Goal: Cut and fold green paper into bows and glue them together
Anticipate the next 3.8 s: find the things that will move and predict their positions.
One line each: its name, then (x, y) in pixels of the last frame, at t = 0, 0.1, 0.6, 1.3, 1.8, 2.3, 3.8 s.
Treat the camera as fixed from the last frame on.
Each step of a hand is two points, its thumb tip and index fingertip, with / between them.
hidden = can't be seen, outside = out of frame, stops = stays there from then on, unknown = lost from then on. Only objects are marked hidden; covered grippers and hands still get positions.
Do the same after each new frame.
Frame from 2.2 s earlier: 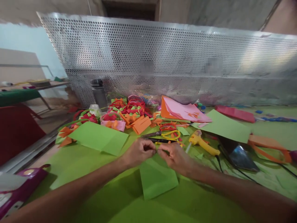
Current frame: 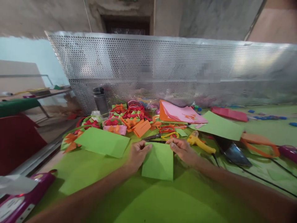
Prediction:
small green paper sheet: (158, 161) (158, 163) (148, 153) (147, 174) (153, 165) (154, 169) (153, 172)
left hand: (154, 145)/(148, 152) (154, 146)/(148, 153) (143, 139)/(139, 145) (143, 152)/(138, 158) (157, 192)/(153, 177) (149, 181)/(146, 193) (163, 198)/(165, 180)
right hand: (168, 145)/(167, 150) (165, 149)/(166, 151) (169, 140)/(170, 146) (162, 185)/(156, 181) (167, 169)/(160, 174) (163, 173)/(168, 182) (163, 167)/(168, 173)

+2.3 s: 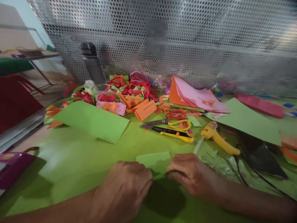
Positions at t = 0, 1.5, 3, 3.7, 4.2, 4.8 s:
left hand: (148, 180)/(142, 193) (163, 200)/(167, 177) (159, 196)/(168, 175) (156, 196)/(168, 175) outside/(168, 175) (165, 221)/(165, 173)
right hand: (167, 172)/(172, 183) (166, 161)/(172, 168) (167, 159)/(171, 166) (170, 155)/(168, 152) (175, 162)/(169, 163) (181, 190)/(168, 172)

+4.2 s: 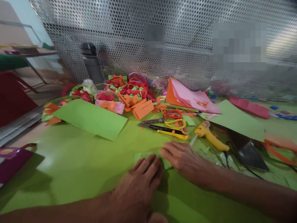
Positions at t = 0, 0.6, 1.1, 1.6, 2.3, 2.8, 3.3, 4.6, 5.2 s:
small green paper sheet: (153, 160) (152, 158) (153, 161) (153, 161) (149, 149) (148, 152) (149, 150) (149, 151) (152, 150)
left hand: outside/(163, 169) (160, 210)/(161, 167) (146, 194)/(146, 179) outside/(148, 171) (157, 202)/(153, 156) (155, 206)/(152, 161) (154, 206)/(152, 162) (166, 125)/(163, 129) (151, 156)/(142, 159)
right hand: (170, 158)/(165, 158) (175, 183)/(164, 167) (183, 185)/(171, 170) (183, 178)/(175, 175) (163, 156)/(163, 159) (154, 157)/(161, 160) (160, 158)/(168, 160) (159, 187)/(155, 155) (155, 185)/(156, 152)

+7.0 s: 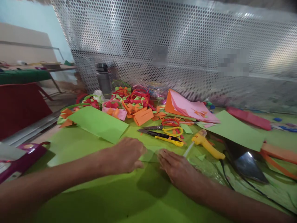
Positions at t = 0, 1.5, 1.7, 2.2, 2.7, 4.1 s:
small green paper sheet: (150, 155) (154, 140) (157, 144) (157, 154) (161, 161) (161, 151)
left hand: (142, 163)/(143, 155) (144, 139)/(146, 142) (154, 143)/(156, 144) (156, 145)/(157, 151) (162, 152)/(163, 156) (162, 153)/(163, 161)
right hand: (163, 166)/(157, 157) (170, 146)/(172, 127) (168, 141)/(162, 137) (171, 148)/(163, 136) (162, 166)/(156, 158) (158, 163)/(156, 167)

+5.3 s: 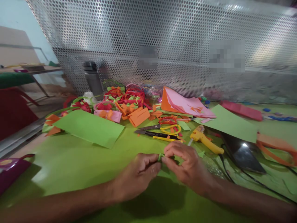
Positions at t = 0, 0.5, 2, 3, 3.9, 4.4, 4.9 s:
small green paper sheet: (162, 159) (161, 162) (171, 161) (163, 157) (163, 162) (163, 158) (163, 158)
left hand: (163, 163)/(163, 175) (161, 162)/(154, 174) (159, 160)/(162, 157) (164, 164)/(161, 155) (162, 160)/(159, 166) (161, 159)/(158, 156) (161, 161)/(157, 162)
right hand: (165, 156)/(169, 165) (164, 156)/(170, 166) (169, 147)/(170, 153) (167, 150)/(170, 156) (164, 154)/(167, 160) (169, 153)/(169, 158) (170, 155)/(171, 159)

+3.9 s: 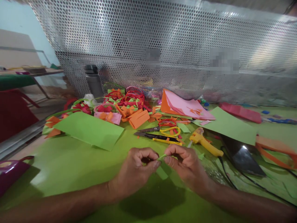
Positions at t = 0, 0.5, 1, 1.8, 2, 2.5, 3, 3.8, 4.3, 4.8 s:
small green paper sheet: (162, 165) (162, 160) (163, 161) (161, 165) (161, 170) (160, 155) (162, 155) (159, 153) (155, 163) (157, 171)
left hand: (161, 162)/(158, 169) (160, 162)/(157, 158) (160, 164)/(156, 165) (159, 165)/(152, 175) (160, 166)/(148, 176) (158, 153)/(149, 167) (159, 156)/(155, 170) (153, 158)/(149, 165) (157, 155)/(154, 161) (156, 163)/(157, 171)
right hand: (164, 156)/(167, 162) (169, 156)/(169, 160) (169, 158)/(170, 162) (165, 159)/(167, 165) (162, 161)/(165, 167) (160, 161)/(162, 165) (159, 166)/(156, 170) (158, 164)/(157, 154) (161, 162)/(163, 169) (165, 164)/(163, 171)

